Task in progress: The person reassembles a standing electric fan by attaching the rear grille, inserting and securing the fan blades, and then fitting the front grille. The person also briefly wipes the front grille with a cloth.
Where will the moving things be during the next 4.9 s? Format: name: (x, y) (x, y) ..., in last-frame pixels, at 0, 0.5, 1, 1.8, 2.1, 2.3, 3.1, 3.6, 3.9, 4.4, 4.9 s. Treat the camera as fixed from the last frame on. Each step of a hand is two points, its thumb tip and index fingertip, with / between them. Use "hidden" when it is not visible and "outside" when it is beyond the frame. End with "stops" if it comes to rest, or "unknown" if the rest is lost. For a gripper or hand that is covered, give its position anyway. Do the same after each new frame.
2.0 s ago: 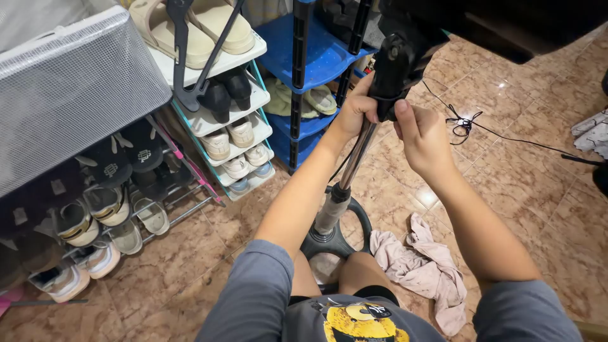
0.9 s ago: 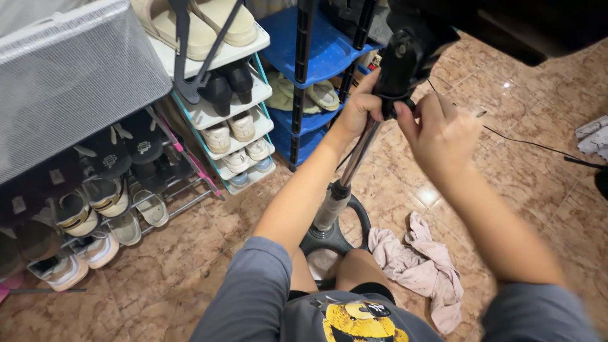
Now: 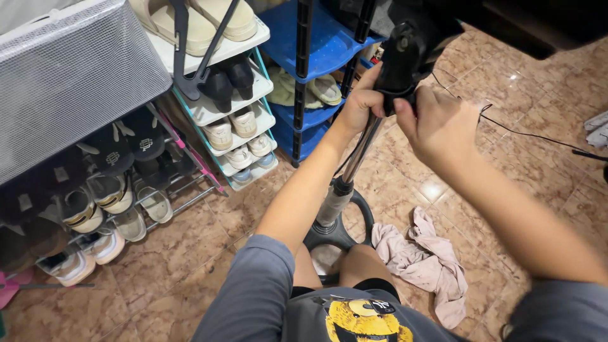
black standing fan (motor head, pole and base): (370, 131) (370, 132) (372, 130) (372, 129) (378, 129) (379, 131) (374, 132) (377, 132) (382, 136) (382, 136) (375, 132)
left hand: (379, 105)/(398, 61) (381, 105)/(400, 61) (384, 100)/(401, 55) (382, 101)/(399, 57) (387, 101)/(405, 54) (388, 102)/(409, 55) (386, 100)/(402, 54) (384, 96)/(397, 55) (391, 101)/(410, 52) (398, 148)/(399, 136) (436, 70)/(427, 32)
right hand: (397, 104)/(423, 112) (392, 121)/(424, 101) (415, 87)/(409, 114) (398, 99)/(420, 112) (405, 106)/(428, 114) (402, 111)/(430, 99) (395, 99)/(416, 100) (392, 105)/(422, 105) (402, 99)/(420, 103) (432, 95)/(448, 58) (355, 138)/(352, 138)

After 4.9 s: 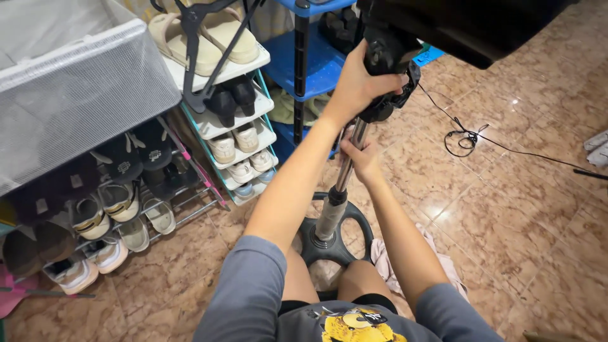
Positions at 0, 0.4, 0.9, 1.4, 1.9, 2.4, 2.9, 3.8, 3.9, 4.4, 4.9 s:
black standing fan (motor head, pole and base): (359, 135) (360, 133) (360, 134) (361, 134) (363, 135) (364, 133) (369, 138) (375, 136) (373, 139) (371, 136) (369, 129)
left hand: (406, 80)/(398, 50) (405, 85)/(402, 66) (413, 77)/(407, 55) (417, 75)/(410, 58) (409, 84)/(407, 65) (405, 79)/(405, 73) (421, 62)/(380, 43) (426, 76)/(403, 44) (426, 80)/(401, 46) (425, 91)/(418, 55) (406, 97)/(390, 17)
right hand: (343, 143)/(341, 142) (345, 138)/(346, 144) (377, 119)/(395, 98) (371, 107)/(398, 91) (344, 146)/(353, 132) (351, 129)/(353, 136) (354, 129)/(355, 121) (411, 68)/(390, 55) (413, 71)/(391, 57) (415, 75)/(399, 56) (407, 68)/(386, 57)

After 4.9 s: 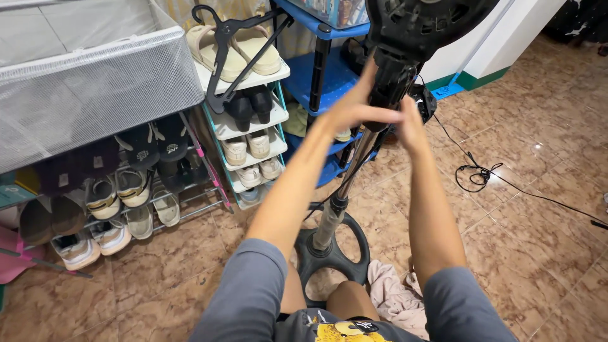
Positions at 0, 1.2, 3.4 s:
left hand: (398, 113)/(388, 47) (419, 56)/(376, 12) (412, 94)/(410, 70)
right hand: (404, 91)/(387, 82) (475, 6)/(432, 0) (476, 16)/(430, 13)

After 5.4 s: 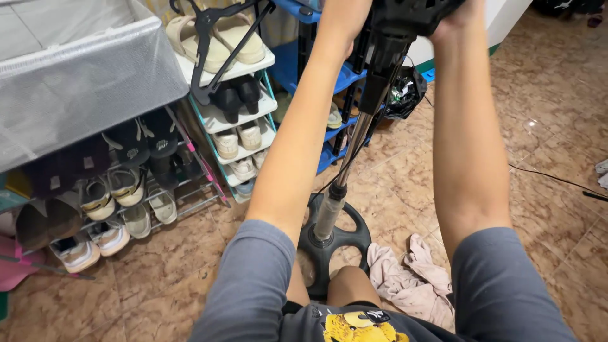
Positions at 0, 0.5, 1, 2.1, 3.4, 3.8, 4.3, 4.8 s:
black standing fan (motor head, pole and base): (361, 128) (360, 134) (362, 132) (370, 118) (311, 168) stops

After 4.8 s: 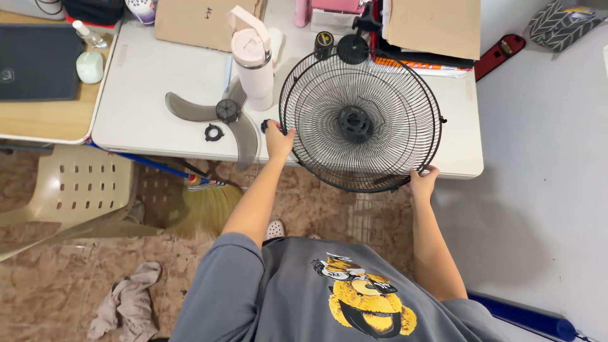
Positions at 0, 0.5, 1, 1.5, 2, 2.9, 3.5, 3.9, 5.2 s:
black wire rear fan grille: (359, 121) (358, 112) (361, 121) (360, 114) (242, 121) outside outside hidden hidden
left hand: (294, 129)/(280, 126) (291, 118)/(284, 111) (296, 131)/(294, 117) (281, 162)/(273, 128) (117, 204)/(90, 183) outside outside outside outside
right hand: (412, 167)/(427, 165) (408, 158)/(432, 146) (427, 154)/(437, 149) (432, 162)/(434, 150) (377, 108)/(378, 90) outside outside outside outside

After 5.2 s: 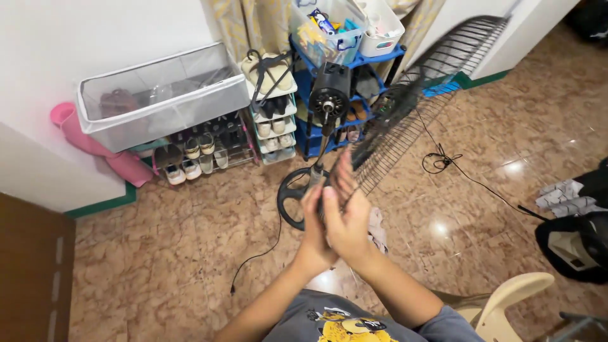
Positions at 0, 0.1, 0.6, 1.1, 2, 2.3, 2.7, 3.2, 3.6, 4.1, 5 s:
black wire rear fan grille: (404, 114) (392, 108) (334, 136) (330, 115) (328, 123) (328, 119) (337, 115) (336, 115) (334, 115) (335, 108) (329, 108)
left hand: (346, 227)/(318, 186) (307, 205)/(295, 180) (241, 183)/(235, 164) (247, 131)/(247, 113) (253, 125)/(254, 110) (254, 125)/(254, 109) (262, 121)/(265, 109) (266, 121)/(268, 109) (264, 120)/(267, 109) (259, 115)/(261, 101) (252, 99)/(250, 96)
right hand: (326, 191)/(340, 160) (288, 206)/(309, 159) (436, 148)/(463, 134) (402, 139)/(403, 137) (396, 147)/(397, 146) (394, 139)/(395, 137) (404, 140)/(405, 139) (399, 137)/(400, 136) (398, 137)/(398, 137) (404, 133)/(405, 132) (394, 129)/(406, 124)

